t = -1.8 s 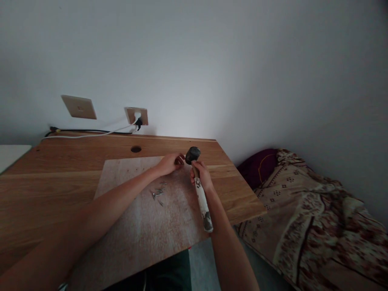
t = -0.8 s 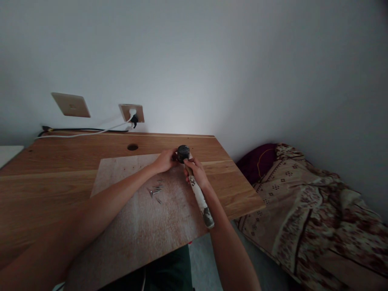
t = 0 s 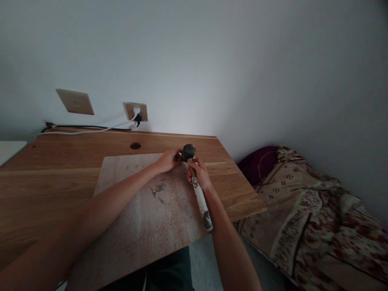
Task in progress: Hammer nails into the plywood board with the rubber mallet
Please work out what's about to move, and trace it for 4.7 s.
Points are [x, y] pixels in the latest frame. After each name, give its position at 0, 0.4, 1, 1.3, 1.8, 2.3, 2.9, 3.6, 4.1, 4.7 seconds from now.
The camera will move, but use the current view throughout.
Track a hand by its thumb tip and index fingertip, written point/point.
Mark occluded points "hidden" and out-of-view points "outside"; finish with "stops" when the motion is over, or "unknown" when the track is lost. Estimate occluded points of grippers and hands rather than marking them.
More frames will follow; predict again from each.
left hand: [179, 162]/[185, 155] [172, 169]/[176, 166] [170, 164]/[174, 167] [176, 155]/[179, 155] [172, 162]/[176, 162] [173, 162]/[176, 162] [173, 163]/[177, 158] stops

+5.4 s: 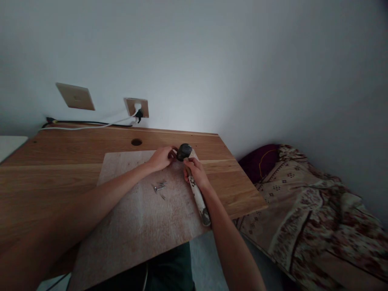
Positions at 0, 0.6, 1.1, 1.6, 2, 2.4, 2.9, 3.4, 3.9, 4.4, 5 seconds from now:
small metal nail: hidden hidden hidden hidden hidden hidden [167, 171] [171, 156] stops
left hand: [173, 160]/[179, 153] [174, 160]/[179, 153] [175, 160]/[180, 152] [174, 160]/[179, 153] [166, 175]/[167, 173] [165, 187]/[169, 186] [164, 171]/[166, 173] [165, 159]/[170, 161] [163, 160]/[167, 162] [166, 160]/[170, 162] [167, 161]/[172, 156]
right hand: [183, 159]/[185, 163] [178, 157]/[181, 163] [180, 157]/[180, 164] [188, 155]/[184, 161] [185, 157]/[182, 162] [186, 157]/[183, 161] [185, 157]/[182, 161] [185, 158]/[182, 162] [185, 157]/[182, 162] [184, 158]/[180, 162] [179, 161]/[174, 163]

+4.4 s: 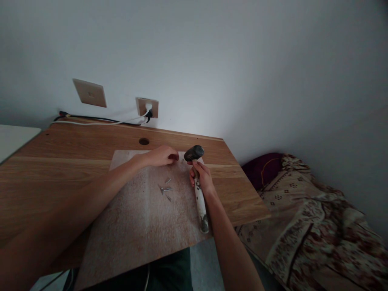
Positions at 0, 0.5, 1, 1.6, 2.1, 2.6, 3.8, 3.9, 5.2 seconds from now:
rubber mallet with white handle: [198, 186] [194, 186] [193, 186] [194, 185] [196, 184] [196, 183] [185, 184] [184, 183] [182, 186]
small metal nail: [168, 180] [168, 180] [168, 180] [168, 180] [171, 179] [170, 155] [167, 158] [167, 157] hidden
left hand: [172, 161]/[176, 163] [173, 162]/[179, 157] [175, 163]/[179, 154] [173, 162]/[175, 155] [169, 175]/[171, 177] [164, 158]/[167, 161] [167, 163]/[170, 156] stops
right hand: [192, 160]/[187, 164] [187, 164]/[181, 164] [186, 165]/[181, 167] [189, 163]/[184, 164] [192, 161]/[187, 161] [192, 161]/[186, 160] [179, 159]/[174, 160] [178, 161]/[174, 162] [173, 165]/[172, 167]

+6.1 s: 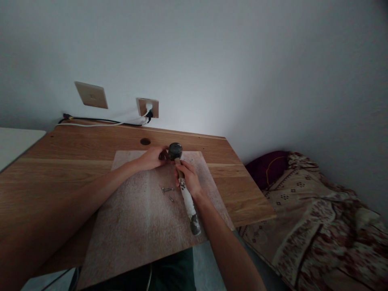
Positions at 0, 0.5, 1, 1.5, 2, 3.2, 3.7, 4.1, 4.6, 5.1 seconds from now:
small metal nail: hidden hidden hidden hidden [170, 165] [162, 158] [159, 158] [159, 158] [159, 158] hidden
left hand: [170, 163]/[173, 154] [169, 162]/[172, 154] [169, 162]/[172, 155] [172, 182]/[172, 181] [167, 169]/[168, 170] [160, 162]/[162, 161] [161, 163]/[165, 157] stops
right hand: [176, 164]/[175, 168] [180, 163]/[177, 163] [175, 165]/[173, 166] [186, 158]/[181, 157] [184, 158]/[179, 158] [175, 162]/[171, 162] [168, 165]/[165, 168] [168, 165]/[165, 166] [168, 166]/[164, 166] [173, 164]/[169, 163]

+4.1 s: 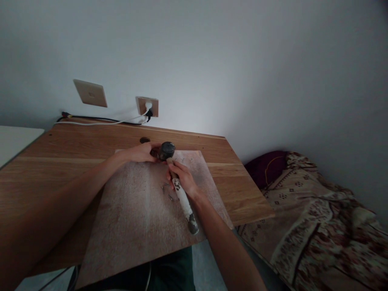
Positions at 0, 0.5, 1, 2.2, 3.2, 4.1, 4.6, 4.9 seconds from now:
rubber mallet with white handle: [177, 185] [178, 186] [181, 183] [191, 181] [195, 179] [193, 178] [189, 179] [189, 178]
small metal nail: hidden hidden hidden hidden [177, 180] [168, 164] [151, 158] [152, 158]
right hand: [168, 164]/[164, 165] [167, 165]/[163, 165] [173, 162]/[168, 162] [190, 154]/[183, 155] [195, 153]/[188, 153] [192, 154]/[184, 154] [185, 156]/[178, 156] [185, 156]/[179, 156]

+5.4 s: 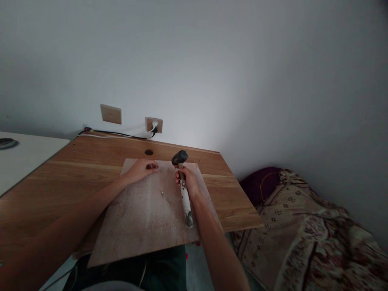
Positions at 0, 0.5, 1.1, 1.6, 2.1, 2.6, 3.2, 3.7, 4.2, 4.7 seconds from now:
rubber mallet with white handle: [184, 187] [174, 186] [171, 189] [177, 184] [178, 185] [176, 184] [175, 186] [168, 191] [165, 188] [164, 188]
small metal nail: [162, 193] [162, 193] [162, 193] [162, 193] [159, 178] [150, 167] [151, 167] [151, 166] [147, 167] [147, 168]
left hand: [158, 169]/[158, 169] [155, 171]/[159, 165] [156, 170]/[160, 161] [162, 195]/[166, 192] [160, 181]/[158, 182] [149, 167]/[152, 168] [150, 169]/[154, 169] [148, 169]/[154, 164] stops
right hand: [179, 168]/[175, 167] [166, 171]/[162, 170] [161, 172]/[160, 172] [173, 165]/[170, 165] [172, 165]/[169, 165] [172, 166]/[168, 165] [168, 168]/[165, 166] [158, 172]/[161, 171] [156, 178]/[155, 172] [155, 178]/[154, 172]

